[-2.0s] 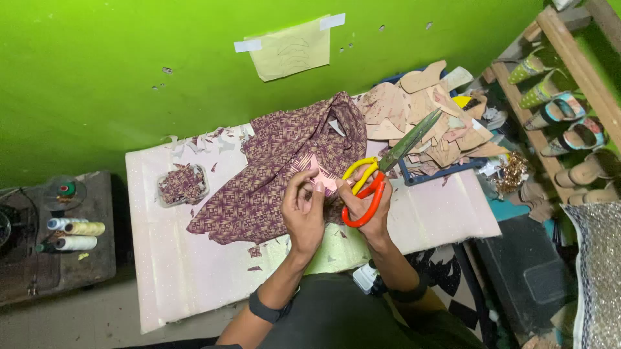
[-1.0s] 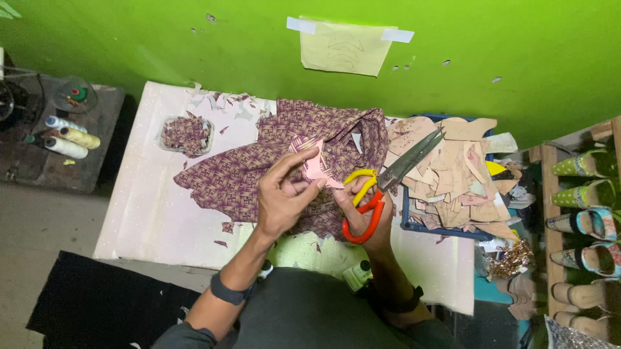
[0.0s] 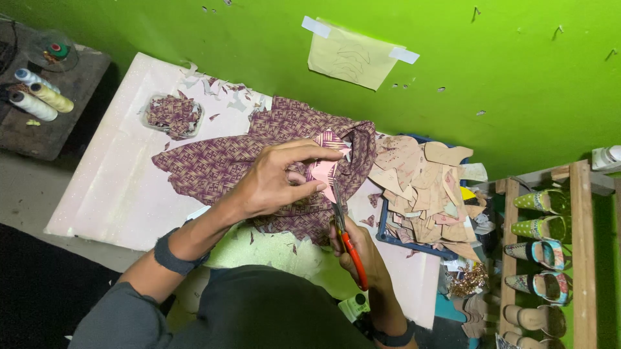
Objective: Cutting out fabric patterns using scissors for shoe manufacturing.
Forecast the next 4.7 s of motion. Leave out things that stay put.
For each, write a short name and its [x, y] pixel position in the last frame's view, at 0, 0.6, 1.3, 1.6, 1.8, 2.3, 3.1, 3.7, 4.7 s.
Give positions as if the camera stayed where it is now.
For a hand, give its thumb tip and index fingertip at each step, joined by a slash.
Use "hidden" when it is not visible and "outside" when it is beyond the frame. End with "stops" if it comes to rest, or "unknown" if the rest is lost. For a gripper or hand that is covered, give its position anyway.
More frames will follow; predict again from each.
scissors with orange and yellow handles: [343, 231] [344, 231] [343, 232] [345, 232] [346, 230] [344, 228] [381, 201] [391, 198] [391, 195]
pink template with patterned fabric piece: [325, 171] [325, 169] [327, 172] [328, 170] [327, 170] [332, 175] [330, 191] [332, 202] [331, 203]
left hand: [321, 185]/[338, 155] [322, 186]/[340, 154] [323, 190]/[341, 157] [321, 188]/[338, 155] [323, 188]/[340, 154] [324, 194]/[344, 160] [319, 209]/[339, 177] [321, 207]/[316, 179] [323, 204]/[325, 196]
right hand: [346, 257]/[332, 236] [340, 261]/[342, 241] [343, 262]/[339, 240] [345, 262]/[340, 242] [339, 263]/[342, 241] [342, 258]/[337, 237] [351, 213]/[359, 207] [345, 199]/[362, 197] [355, 199]/[365, 199]

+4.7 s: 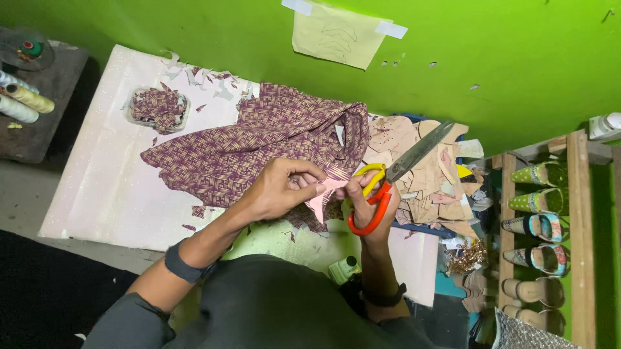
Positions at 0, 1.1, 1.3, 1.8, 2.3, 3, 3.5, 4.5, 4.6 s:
scissors with orange and yellow handles: [390, 175] [375, 189] [380, 189] [390, 186] [395, 181] [356, 245] stops
pink template with patterned fabric piece: [329, 186] [319, 194] [319, 195] [323, 194] [324, 194] [299, 185] [302, 201] [301, 207] [301, 207]
left hand: [320, 188]/[322, 180] [314, 189]/[325, 184] [314, 192]/[324, 185] [321, 195]/[329, 176] [322, 199]/[338, 193] [294, 184]/[318, 184] [302, 193]/[326, 201] [305, 202]/[329, 208] [305, 202]/[328, 209]
right hand: [353, 182]/[363, 181] [338, 205]/[354, 194] [336, 203]/[355, 193] [341, 198]/[358, 192] [347, 197]/[365, 190] [369, 272]/[360, 260] [371, 277]/[357, 253] [384, 272]/[363, 253] [383, 272]/[364, 253]

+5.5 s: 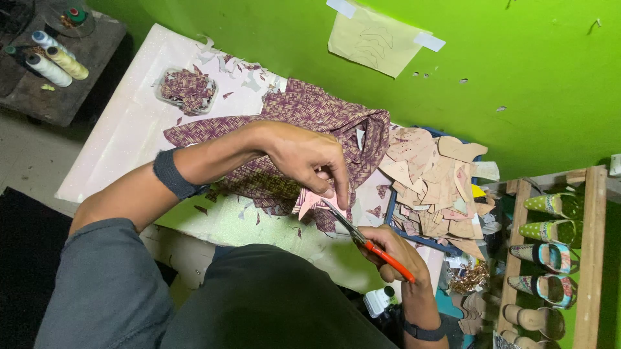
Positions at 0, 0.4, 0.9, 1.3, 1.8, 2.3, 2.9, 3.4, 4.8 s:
scissors with orange and yellow handles: [361, 239] [361, 240] [361, 240] [361, 242] [361, 242] [357, 244] [357, 244] [366, 231] [281, 211]
pink template with patterned fabric piece: [317, 201] [317, 203] [317, 204] [317, 206] [323, 214] [323, 217] [322, 219] [313, 147] [249, 165]
left hand: [324, 196]/[345, 207] [327, 200]/[347, 209] [327, 201]/[348, 211] [330, 204]/[349, 212] [331, 208]/[350, 216] [330, 217]/[350, 227] [330, 221]/[348, 231] [307, 140]/[320, 95] [238, 165]/[229, 133]
right hand: [369, 269]/[372, 252] [384, 275]/[374, 252] [385, 275]/[370, 254] [389, 279]/[370, 255] [385, 282]/[366, 255] [394, 291]/[355, 242] [373, 261]/[358, 241] [376, 265]/[365, 245] [241, 243]/[294, 214]

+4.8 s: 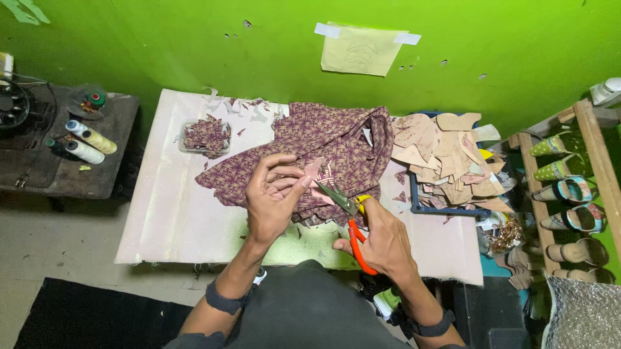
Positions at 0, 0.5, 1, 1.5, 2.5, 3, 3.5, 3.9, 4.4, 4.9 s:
scissors with orange and yellow handles: [351, 209] [314, 223] [309, 231] [291, 233] [292, 230] [293, 229] [293, 229] [295, 230] [294, 231] [318, 230]
pink template with patterned fabric piece: [316, 177] [284, 196] [261, 192] [241, 187] [252, 185] [251, 188] [255, 190] [256, 193] [262, 199] [262, 196]
left hand: [308, 180]/[293, 156] [277, 191]/[257, 163] [248, 192]/[227, 168] [229, 187]/[210, 168] [243, 192]/[226, 170] [244, 190]/[220, 164] [248, 193]/[228, 163] [248, 190]/[230, 161] [254, 196]/[241, 164] [253, 193]/[240, 164]
right hand: [329, 245]/[361, 210] [288, 253]/[329, 233] [285, 253]/[308, 240] [263, 266]/[309, 242] [264, 259]/[304, 238] [269, 258]/[311, 233] [267, 259]/[309, 233] [271, 259]/[313, 230] [269, 265]/[310, 239] [290, 253]/[315, 240]

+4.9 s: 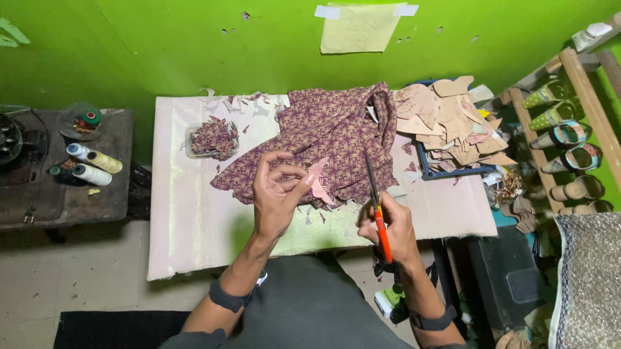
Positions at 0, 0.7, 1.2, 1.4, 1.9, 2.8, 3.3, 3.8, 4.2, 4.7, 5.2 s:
scissors with orange and yellow handles: [376, 206] [378, 185] [383, 188] [386, 186] [393, 185] [387, 181] [394, 181] [393, 181] [391, 178] [386, 180] [376, 187]
pink template with patterned fabric piece: [318, 181] [328, 187] [327, 187] [329, 188] [326, 187] [340, 212] [348, 208] [347, 195] [351, 194] [346, 194] [334, 185]
left hand: [309, 180]/[290, 154] [320, 195]/[335, 206] [325, 193]/[321, 167] [324, 189]/[318, 174] [323, 187]/[323, 178] [332, 220]/[334, 201] [342, 221]/[352, 198] [333, 207]/[347, 184] [337, 207]/[349, 182] [344, 204]/[342, 171] [337, 188]/[332, 175]
right hand: [356, 231]/[372, 216] [343, 194]/[361, 191] [350, 194]/[364, 192] [350, 192]/[368, 192] [353, 190]/[372, 189] [352, 195]/[372, 190] [360, 192]/[374, 187] [359, 191]/[371, 184] [356, 189]/[374, 183] [351, 191]/[368, 181] [346, 205]/[358, 187]

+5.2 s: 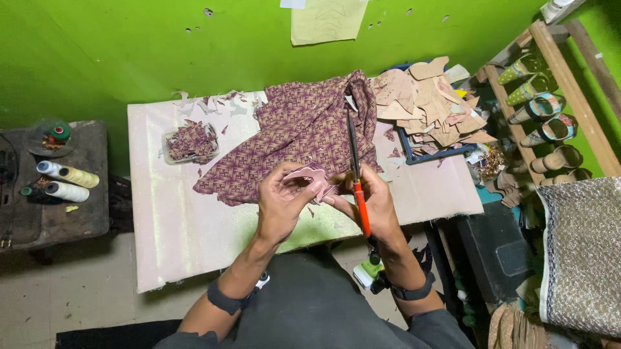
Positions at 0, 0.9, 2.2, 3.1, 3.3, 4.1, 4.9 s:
scissors with orange and yellow handles: [357, 179] [362, 189] [329, 210] [322, 203] [323, 201] [334, 207] [348, 197]
pink template with patterned fabric piece: [314, 181] [289, 160] [279, 149] [282, 157] [284, 158] [290, 158] [296, 163]
left hand: [317, 185]/[311, 172] [294, 167]/[286, 153] [289, 157]/[276, 144] [293, 165]/[284, 153] [295, 165]/[287, 153] [301, 167]/[294, 153] [309, 175]/[304, 158]
right hand: [329, 200]/[339, 181] [333, 203]/[346, 194] [330, 232]/[326, 228] [324, 228]/[316, 218] [324, 226]/[319, 217] [332, 228]/[338, 225] [340, 220]/[339, 214]

